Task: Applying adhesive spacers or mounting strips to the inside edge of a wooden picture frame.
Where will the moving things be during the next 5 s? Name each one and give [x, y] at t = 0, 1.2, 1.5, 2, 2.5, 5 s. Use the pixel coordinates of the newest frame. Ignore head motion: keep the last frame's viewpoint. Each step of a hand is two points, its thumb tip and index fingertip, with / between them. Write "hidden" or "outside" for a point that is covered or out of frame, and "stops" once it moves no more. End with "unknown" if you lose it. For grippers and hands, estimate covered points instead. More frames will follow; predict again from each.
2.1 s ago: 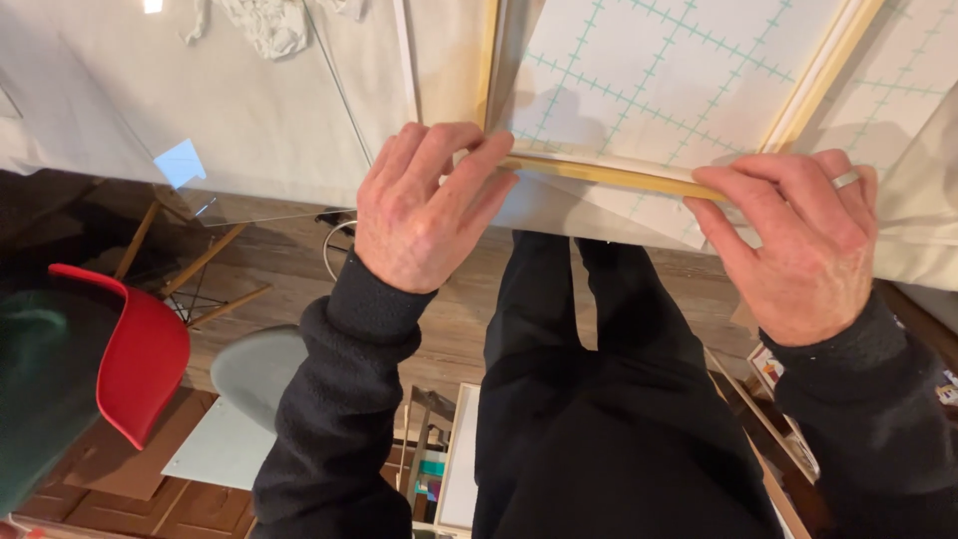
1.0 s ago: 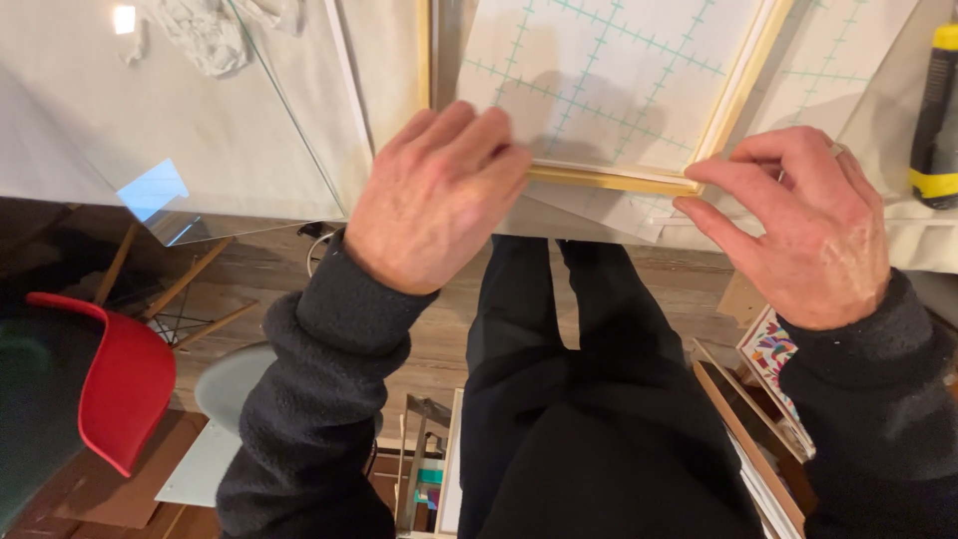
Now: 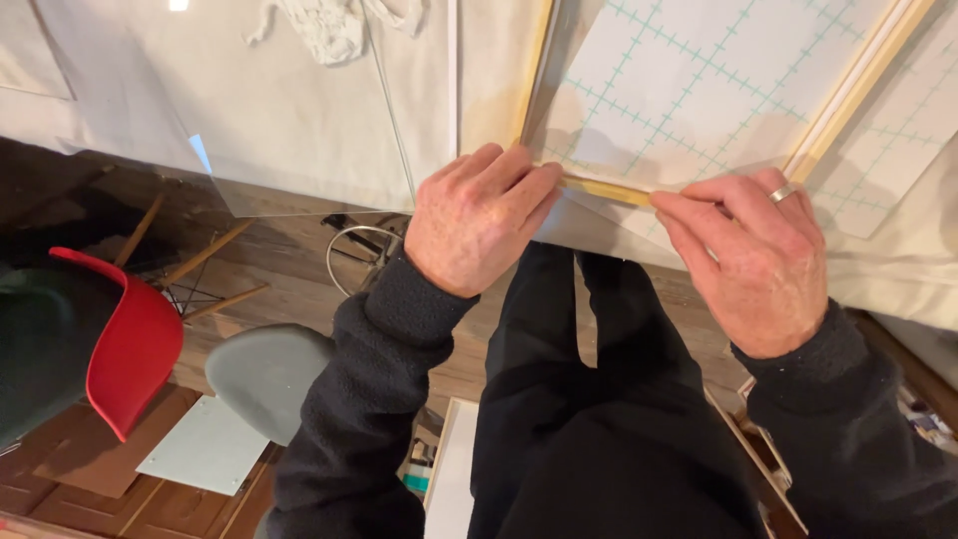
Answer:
white spacer strip: [621, 180] [616, 177] [627, 186] [630, 185] [631, 195] [591, 284]
left hand: [556, 190]/[550, 172] outside outside outside [578, 183]/[574, 188] [641, 290]/[673, 276]
right hand: [668, 223]/[663, 200] [666, 222]/[664, 203] [670, 224]/[666, 205] [687, 232]/[694, 207] [737, 245]/[763, 210] [947, 392]/[919, 380]

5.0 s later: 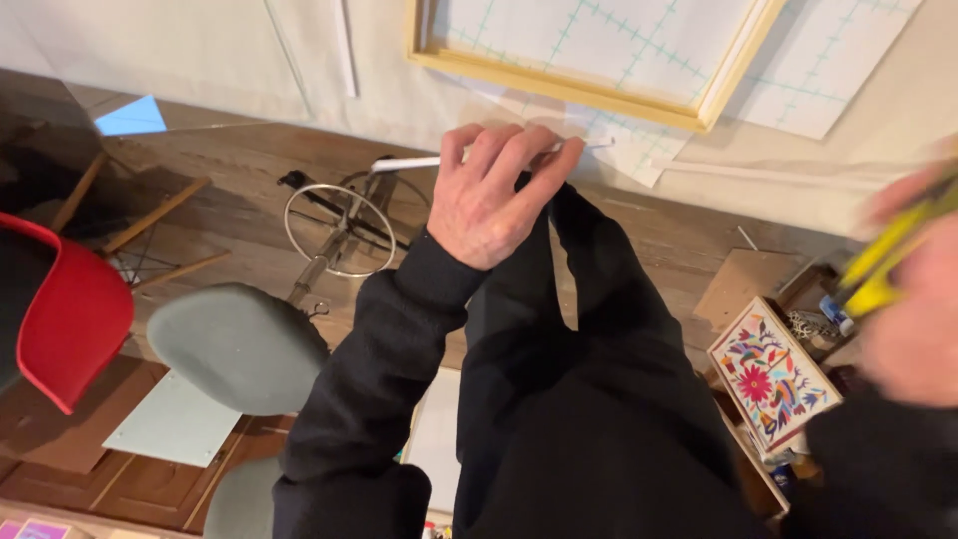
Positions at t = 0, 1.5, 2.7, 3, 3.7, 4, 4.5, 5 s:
yellow and black utility knife: [903, 243] [627, 223] [597, 223] stops
left hand: [548, 164]/[576, 136] [569, 161]/[600, 134] [554, 162]/[579, 129] stops
right hand: [883, 266]/[854, 259] [618, 252]/[620, 174] [600, 250]/[598, 172] [597, 251]/[599, 175] [598, 254]/[598, 181] [599, 262]/[601, 192] [596, 246]/[602, 178] [599, 256]/[600, 184]

